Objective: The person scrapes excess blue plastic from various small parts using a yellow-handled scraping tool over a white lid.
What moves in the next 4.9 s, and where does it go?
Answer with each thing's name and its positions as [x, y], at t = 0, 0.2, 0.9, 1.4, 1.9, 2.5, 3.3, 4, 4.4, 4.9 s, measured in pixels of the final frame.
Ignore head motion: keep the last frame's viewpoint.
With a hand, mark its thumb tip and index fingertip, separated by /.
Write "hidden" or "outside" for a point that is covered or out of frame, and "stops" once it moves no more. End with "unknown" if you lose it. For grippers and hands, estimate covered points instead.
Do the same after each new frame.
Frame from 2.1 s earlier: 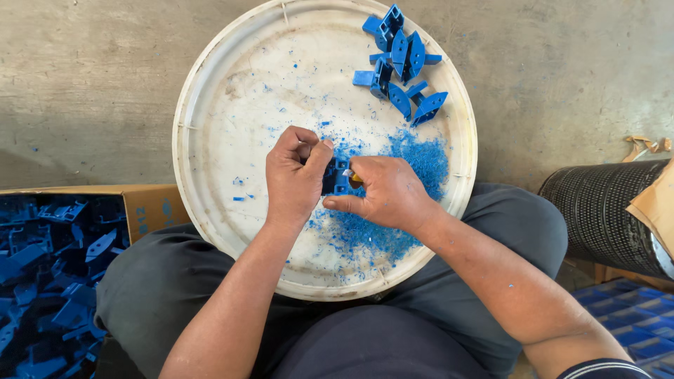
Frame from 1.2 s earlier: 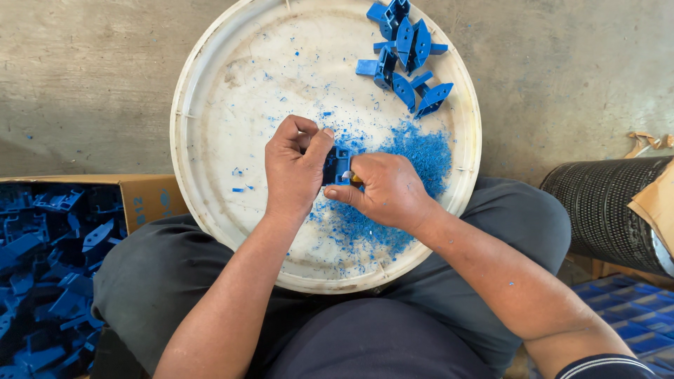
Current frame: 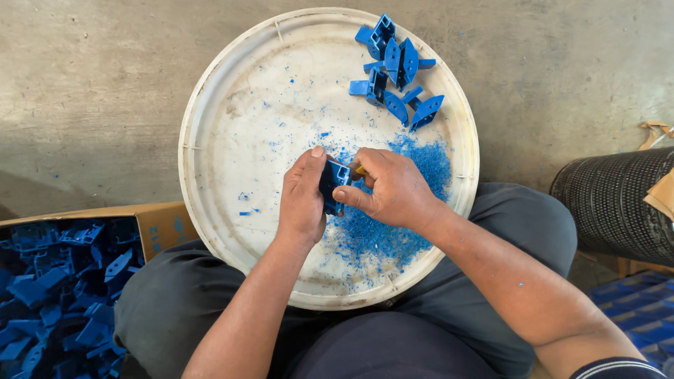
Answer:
blue plastic part: [334, 183] [333, 184] [335, 184] [334, 185] [333, 186] [334, 182] [331, 176] [330, 174] [329, 169] [332, 168]
yellow-handled scraping knife: [360, 171] [360, 171] [358, 172] [356, 175] [355, 182] [355, 183] [352, 173] [351, 188] [358, 175] [357, 179]
left hand: [315, 153]/[328, 170] [316, 154]/[326, 171] [317, 151]/[330, 172] [322, 152]/[331, 171] [323, 149]/[331, 174] [320, 149]/[325, 180] [310, 156]/[321, 173] [304, 152]/[316, 175] [318, 169]/[315, 163] [323, 173]/[319, 164]
right hand: [332, 201]/[359, 175] [333, 200]/[357, 176] [331, 201]/[358, 178] [330, 201]/[358, 180] [329, 200]/[360, 185] [329, 203]/[362, 188] [329, 196]/[357, 177] [327, 201]/[356, 195] [330, 197]/[358, 183] [329, 197]/[364, 189]

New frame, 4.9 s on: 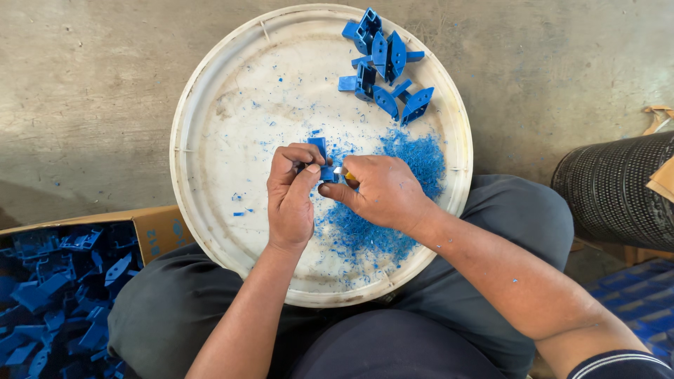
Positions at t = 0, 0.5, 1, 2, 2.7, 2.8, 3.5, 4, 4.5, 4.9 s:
blue plastic part: [323, 166] [322, 169] [323, 186] [326, 181] [326, 179] [326, 179] [326, 180] [322, 176] stops
yellow-handled scraping knife: [350, 177] [349, 178] [345, 173] [346, 176] [346, 179] [346, 179] [344, 177] [344, 182] [343, 183] [342, 189]
left hand: [314, 172]/[309, 163] [306, 153]/[315, 160] [312, 148]/[316, 170] [316, 146]/[320, 166] [314, 144]/[318, 166] [314, 145]/[319, 166] [313, 143]/[318, 166] [307, 139]/[313, 164] [309, 140]/[315, 163] [304, 139]/[310, 164]
right hand: [321, 196]/[358, 187] [322, 199]/[350, 184] [319, 231]/[348, 178] [318, 219]/[349, 180] [317, 214]/[352, 185] [317, 214]/[357, 186] [319, 226]/[347, 179] [316, 217]/[353, 186] stops

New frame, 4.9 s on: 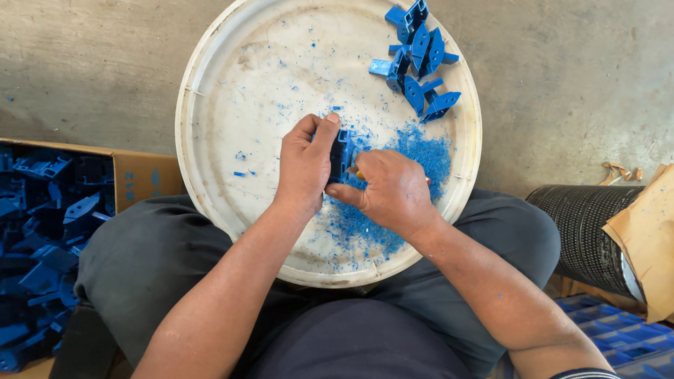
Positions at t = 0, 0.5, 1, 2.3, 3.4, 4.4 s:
blue plastic part: [339, 157] [331, 145] [338, 147] [347, 169] [335, 153] [338, 155]
yellow-handled scraping knife: [359, 174] [367, 160] [368, 165] [362, 149] [362, 161] [364, 163]
left hand: [332, 115]/[331, 142] [303, 117]/[310, 121] [312, 122]/[319, 122] [346, 127]/[342, 144] [318, 109]/[323, 134] [328, 113]/[328, 138]
right hand: [327, 196]/[366, 179] [336, 178]/[365, 175] [339, 172]/[364, 173] [363, 149]/[373, 151] [334, 183]/[355, 159] [335, 190]/[358, 163]

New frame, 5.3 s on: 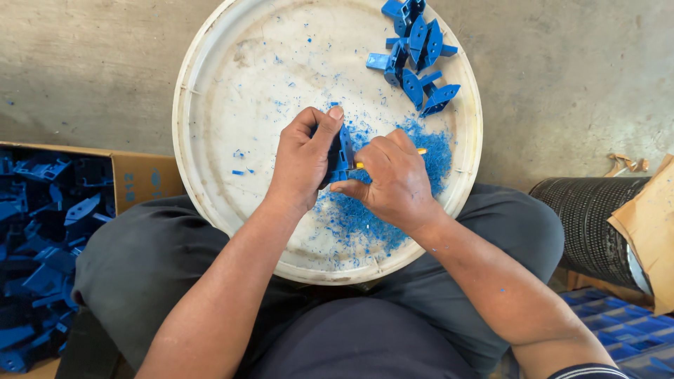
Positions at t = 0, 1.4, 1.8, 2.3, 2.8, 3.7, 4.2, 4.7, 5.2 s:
blue plastic part: [339, 155] [313, 128] [306, 142] [318, 147] [306, 141] [310, 147] [308, 148] [316, 147] [308, 144]
yellow-handled scraping knife: [362, 164] [375, 166] [343, 190] [335, 186] [334, 163] [333, 158] [333, 160] [343, 170] [353, 160]
left hand: [336, 110]/[331, 135] [294, 92]/[297, 114] [298, 112]/[291, 117] [305, 116]/[299, 123] [293, 112]/[286, 121] [298, 118]/[292, 125] [298, 119]/[293, 123] [301, 116]/[297, 122] [296, 109]/[288, 111]
right hand: [329, 193]/[361, 167] [362, 154]/[343, 139] [333, 181]/[310, 179] [324, 182]/[306, 187] [337, 182]/[325, 156] [337, 174]/[326, 158] [334, 174]/[324, 154] [353, 186]/[340, 167] [361, 175]/[354, 163]

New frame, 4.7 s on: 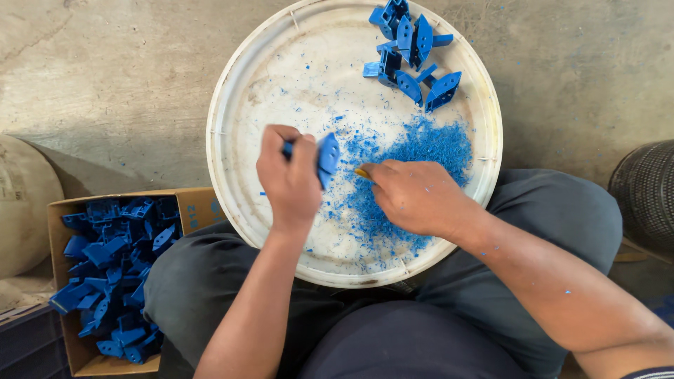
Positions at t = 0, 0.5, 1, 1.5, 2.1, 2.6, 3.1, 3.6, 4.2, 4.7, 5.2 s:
blue plastic part: [325, 160] [317, 158] [322, 159] [316, 158] [321, 167] [324, 172] [316, 162] [315, 165] [355, 150] [327, 167] [329, 170]
yellow-handled scraping knife: [364, 174] [371, 164] [356, 168] [351, 174] [339, 189] [349, 194] [359, 187] [343, 176] [384, 141] [368, 168] [358, 176]
left hand: [307, 136]/[303, 142] [300, 131]/[294, 134] [314, 136]/[306, 127] [305, 138]/[297, 142] [310, 149]/[300, 152] [314, 152]/[304, 155] [301, 142]/[292, 149] [301, 146]/[294, 151] [369, 167]/[362, 145] [358, 195]/[343, 148] [349, 203]/[349, 162]
right hand: [375, 188]/[363, 172] [379, 177]/[375, 165] [360, 184]/[351, 166] [357, 187]/[354, 175] [350, 201]/[345, 193] [359, 206]/[357, 201] [360, 202]/[358, 188] [355, 194]/[348, 176] [374, 157]/[382, 169] [372, 177]/[367, 164] [357, 186]/[365, 174]

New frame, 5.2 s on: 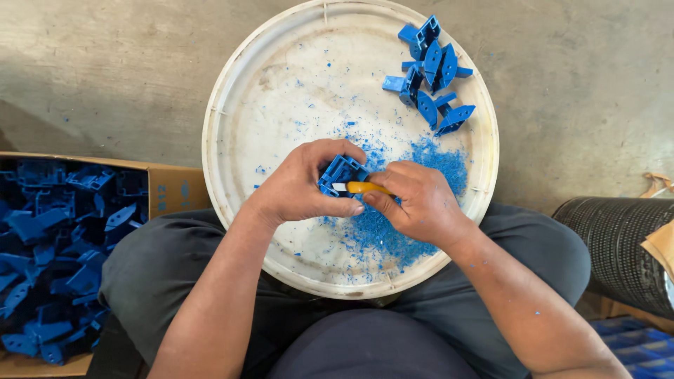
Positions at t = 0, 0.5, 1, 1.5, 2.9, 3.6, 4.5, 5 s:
yellow-handled scraping knife: [365, 187] [362, 186] [366, 182] [366, 170] [369, 178] [371, 173] [369, 171] [366, 169]
left hand: [357, 214]/[363, 172] [364, 204]/[361, 167] [371, 196]/[361, 159] [381, 180]/[353, 148] [369, 199]/[359, 158] [358, 180]/[354, 151] [373, 189]/[357, 158] [377, 189]/[353, 156]
right hand: [364, 198]/[372, 186] [367, 196]/[370, 179] [369, 193]/[370, 174] [380, 184]/[368, 164] [372, 188]/[374, 175] [379, 177]/[379, 178] [373, 183]/[370, 156] [377, 174]/[377, 180]

